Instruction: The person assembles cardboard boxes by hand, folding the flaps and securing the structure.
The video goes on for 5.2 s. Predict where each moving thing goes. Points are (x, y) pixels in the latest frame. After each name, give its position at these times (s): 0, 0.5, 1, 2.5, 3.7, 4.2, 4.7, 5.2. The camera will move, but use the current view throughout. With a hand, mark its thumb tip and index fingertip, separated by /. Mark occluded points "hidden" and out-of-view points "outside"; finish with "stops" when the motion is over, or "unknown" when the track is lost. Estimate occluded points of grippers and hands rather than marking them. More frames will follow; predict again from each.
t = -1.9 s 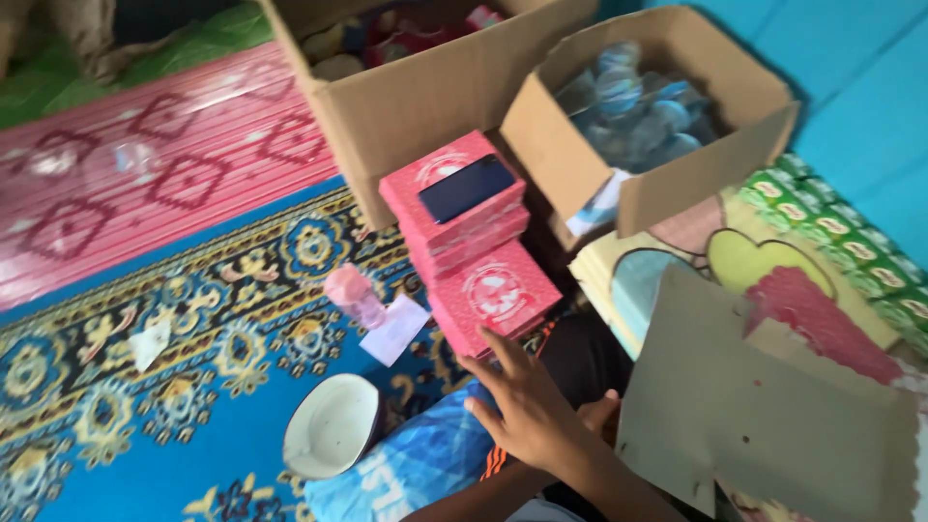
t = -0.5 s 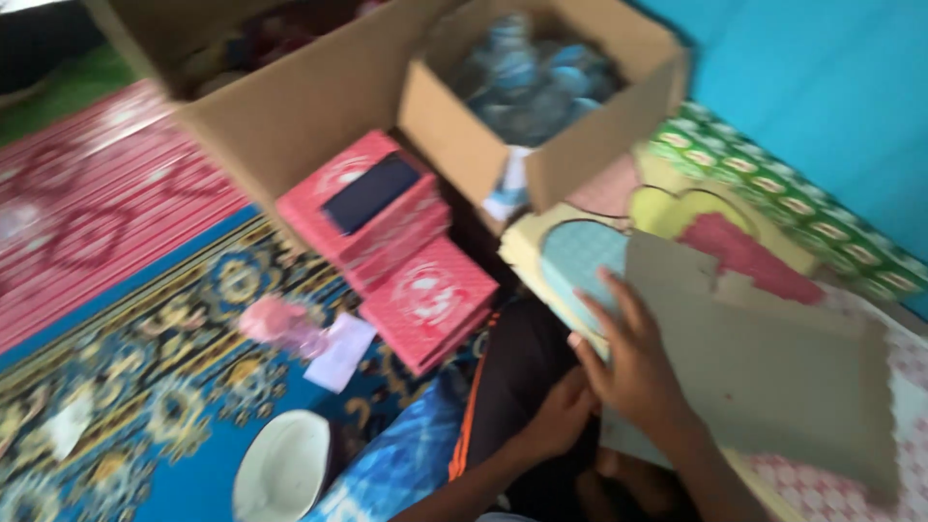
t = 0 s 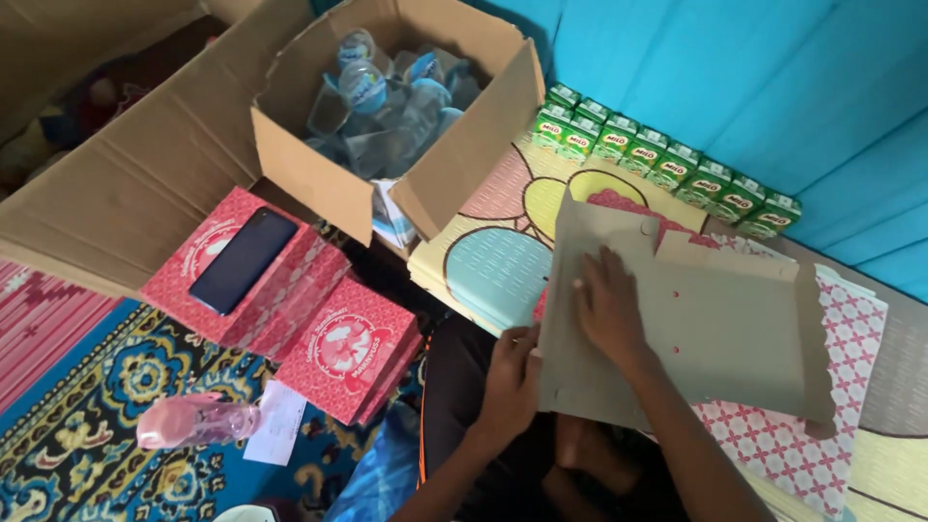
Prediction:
cardboard box blank with grey inside and pink patterned outside: (679, 322) (679, 317) (683, 321) (687, 319) (690, 325) (692, 324) (693, 324) (701, 323)
left hand: (538, 352)/(543, 334) (568, 292)/(555, 253) (547, 299)/(543, 251) (584, 312)/(581, 264) (576, 303)/(568, 261) (577, 308)/(569, 262) (576, 315)/(580, 266) (576, 337)/(574, 277)
right hand: (580, 285)/(589, 255) (566, 278)/(574, 244) (566, 277)/(577, 242) (563, 293)/(573, 258) (562, 311)/(574, 268) (559, 318)/(574, 267) (563, 315)/(576, 270) (564, 307)/(579, 266)

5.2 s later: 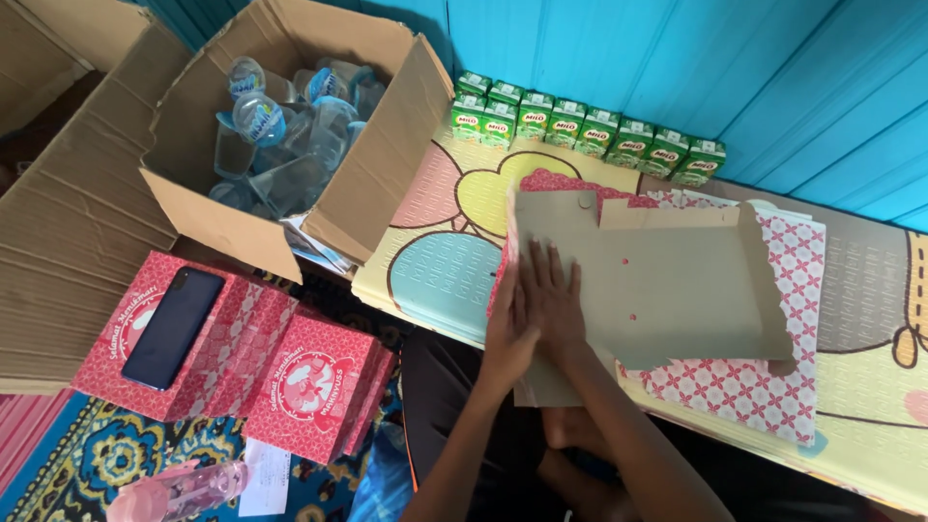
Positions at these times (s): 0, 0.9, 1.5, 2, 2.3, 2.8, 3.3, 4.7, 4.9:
cardboard box blank with grey inside and pink patterned outside: (637, 290) (638, 299) (639, 303) (637, 299) (639, 294) (638, 299) (641, 303) (725, 352) (724, 356)
left hand: (534, 325)/(515, 267) (513, 364)/(498, 289) (504, 365)/(484, 294) (516, 365)/(499, 297) (554, 365)/(542, 299) (556, 374)/(543, 307) (520, 353)/(512, 322) (740, 475)/(728, 476) (734, 478)/(733, 467)
right hand: (518, 296)/(523, 252) (524, 308)/(525, 268) (525, 307)/(527, 267) (526, 324)/(533, 279) (528, 342)/(531, 298) (525, 350)/(530, 300) (529, 345)/(533, 296) outside (799, 512)/(755, 521)

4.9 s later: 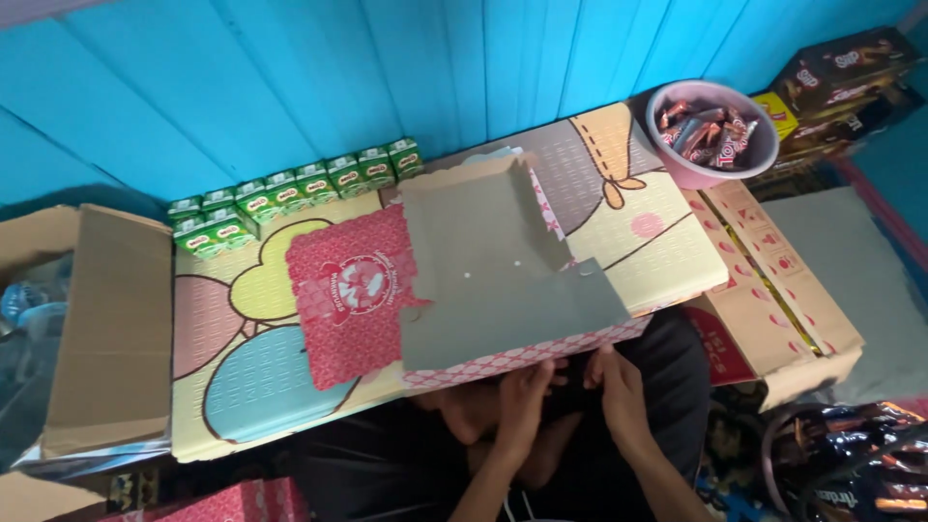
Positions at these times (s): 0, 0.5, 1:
left hand: (549, 362)/(553, 352) (509, 360)/(529, 367) (494, 351)/(503, 358)
right hand: (609, 348)/(596, 376) (605, 335)/(592, 366) (588, 325)/(579, 357)

